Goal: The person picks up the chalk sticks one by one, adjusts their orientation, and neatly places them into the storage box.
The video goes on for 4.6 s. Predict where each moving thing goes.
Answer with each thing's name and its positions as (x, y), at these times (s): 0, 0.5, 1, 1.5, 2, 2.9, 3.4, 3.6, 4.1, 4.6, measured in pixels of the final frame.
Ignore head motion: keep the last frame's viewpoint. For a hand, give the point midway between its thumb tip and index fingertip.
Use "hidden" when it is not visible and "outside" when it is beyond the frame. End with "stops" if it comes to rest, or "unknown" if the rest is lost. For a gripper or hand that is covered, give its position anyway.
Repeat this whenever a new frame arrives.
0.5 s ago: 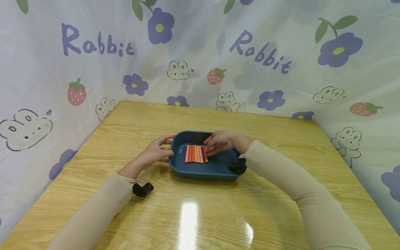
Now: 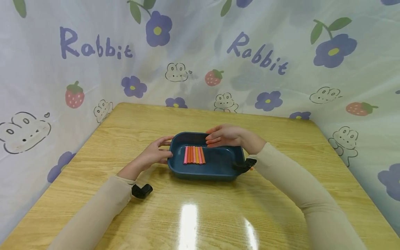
orange chalk stick: hidden (251, 161) (251, 161) (251, 161) (251, 160) (252, 152) (248, 144) (243, 141) (229, 137) (214, 140)
right hand: (202, 135) (224, 136) (242, 142) (247, 153) (244, 158) (248, 149) (245, 140) (240, 138) (224, 133) (209, 137)

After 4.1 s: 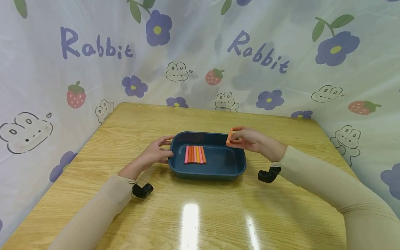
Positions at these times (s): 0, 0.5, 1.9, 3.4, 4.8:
orange chalk stick: (229, 137) (214, 139) (208, 149) (212, 155) (212, 155)
right hand: (225, 133) (210, 136) (200, 152) (200, 148) (237, 141)

